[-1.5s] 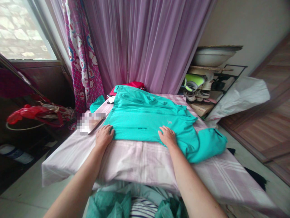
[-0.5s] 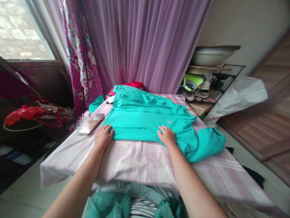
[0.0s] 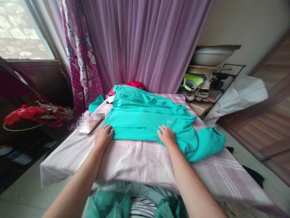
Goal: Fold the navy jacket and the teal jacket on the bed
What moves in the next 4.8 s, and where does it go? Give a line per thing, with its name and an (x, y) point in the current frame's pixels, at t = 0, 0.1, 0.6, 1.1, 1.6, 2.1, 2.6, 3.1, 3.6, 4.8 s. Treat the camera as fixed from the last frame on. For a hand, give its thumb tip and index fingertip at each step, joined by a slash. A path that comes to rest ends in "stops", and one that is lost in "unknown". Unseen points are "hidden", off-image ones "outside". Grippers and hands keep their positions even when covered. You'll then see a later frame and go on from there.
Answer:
teal jacket: (146, 119) (146, 119) (146, 119) (146, 119) (146, 119) (146, 119) (146, 119) (149, 118) (148, 118) (146, 110)
left hand: (113, 129)/(112, 126) (113, 129)/(112, 126) (113, 129)/(112, 127) (113, 129)/(113, 126) (113, 129)/(112, 126) (113, 129)/(112, 126) (113, 129)/(112, 126) (111, 132)/(110, 129) (107, 139)/(111, 132) (112, 112)/(110, 109)
right hand: (159, 131)/(158, 127) (159, 131)/(158, 128) (159, 131)/(158, 127) (159, 131)/(158, 128) (159, 131)/(158, 128) (159, 131)/(158, 127) (159, 131)/(158, 128) (173, 127)/(172, 129) (182, 142)/(178, 136) (175, 107)/(174, 108)

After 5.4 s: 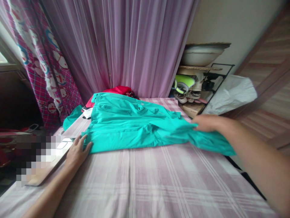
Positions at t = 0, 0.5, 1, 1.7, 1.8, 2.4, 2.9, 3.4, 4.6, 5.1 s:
teal jacket: (138, 125) (135, 125) (138, 130) (137, 131) (136, 131) (136, 130) (136, 130) (136, 130) (138, 129) (138, 127)
left hand: (90, 142)/(88, 135) (90, 141)/(86, 134) (85, 142)/(85, 133) (81, 146)/(85, 140) (80, 147)/(83, 141) (89, 147)/(92, 143) (110, 143)/(108, 143) (108, 144)/(105, 145) (147, 122)/(148, 117) (155, 107)/(153, 108)

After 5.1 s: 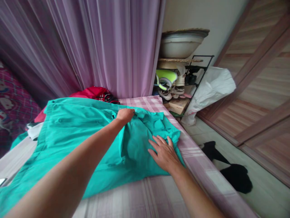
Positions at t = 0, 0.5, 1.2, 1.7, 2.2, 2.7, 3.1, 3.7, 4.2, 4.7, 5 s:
teal jacket: (106, 145) (106, 147) (107, 145) (109, 145) (113, 143) (113, 143) (113, 143) (110, 145) stops
left hand: (133, 112)/(132, 112) (115, 126)/(111, 126) (113, 145)/(112, 133) (76, 177)/(69, 179) (42, 188)/(45, 183) (44, 177)/(44, 171) (65, 187)/(69, 167) (64, 187)/(68, 167) (120, 135)/(126, 128) (129, 118)/(130, 123) (110, 109)/(108, 113)
right hand: (149, 149)/(148, 141) (164, 142)/(162, 144) (161, 143)/(160, 137) (139, 160)/(137, 148) (142, 157)/(139, 147) (142, 157)/(140, 147) (142, 157)/(139, 148) (148, 133)/(148, 130) (152, 143)/(151, 136) stops

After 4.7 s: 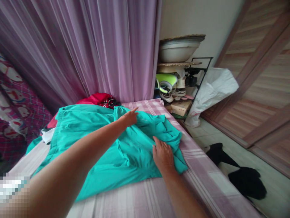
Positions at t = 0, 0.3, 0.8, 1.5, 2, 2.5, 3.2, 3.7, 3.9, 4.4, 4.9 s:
teal jacket: (116, 147) (115, 149) (114, 147) (108, 151) (107, 152) (105, 157) (94, 162) stops
left hand: (132, 121)/(133, 126) (113, 113)/(112, 118) (106, 119)/(113, 116) (81, 115)/(90, 116) (61, 173)/(63, 158) (28, 204)/(53, 184) (70, 185)/(72, 170) (58, 179)/(61, 166) (59, 180)/(59, 170) (64, 173)/(67, 159) (78, 180)/(79, 165)
right hand: (155, 145)/(153, 137) (155, 145)/(153, 138) (155, 146)/(152, 140) (155, 148)/(155, 138) (170, 156)/(162, 150) (173, 158)/(166, 155) (111, 157)/(110, 146) unknown

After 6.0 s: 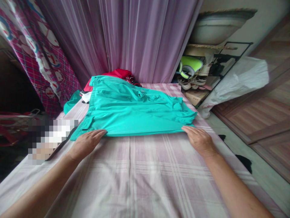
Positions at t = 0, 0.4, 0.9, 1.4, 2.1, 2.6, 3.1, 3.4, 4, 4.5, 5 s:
left hand: (99, 140)/(107, 134) (100, 145)/(106, 140) (104, 130)/(99, 122) (104, 131)/(102, 122) (103, 131)/(101, 123) stops
right hand: (187, 134)/(179, 130) (185, 138)/(177, 134) (143, 117)/(142, 109) (131, 124)/(132, 117) (150, 127)/(149, 120) (150, 127)/(150, 120) (150, 127)/(150, 120) (150, 127)/(150, 120) (150, 127)/(150, 120) (150, 126)/(150, 120) (155, 124)/(153, 120)

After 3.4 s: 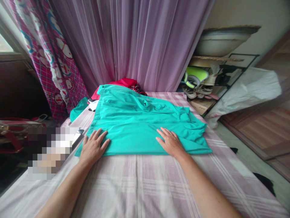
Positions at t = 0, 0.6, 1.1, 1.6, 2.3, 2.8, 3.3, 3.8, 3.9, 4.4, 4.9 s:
teal jacket: (141, 124) (141, 124) (141, 124) (141, 124) (143, 127) (147, 127) (152, 131) (148, 131) stops
left hand: (107, 140)/(107, 132) (107, 140)/(107, 132) (107, 140)/(107, 132) (107, 139)/(106, 131) (110, 151)/(110, 140) (98, 151)/(107, 145) (105, 159)/(108, 152) (129, 140)/(129, 132) (130, 140)/(129, 131) stops
right hand: (157, 137)/(156, 130) (157, 137)/(156, 130) (157, 137)/(156, 130) (163, 134)/(160, 130) (194, 137)/(200, 135) (200, 139)/(203, 136) (209, 142)/(213, 138) (169, 142)/(168, 134) (169, 141)/(168, 134) (169, 139)/(168, 132) (169, 135)/(168, 128)

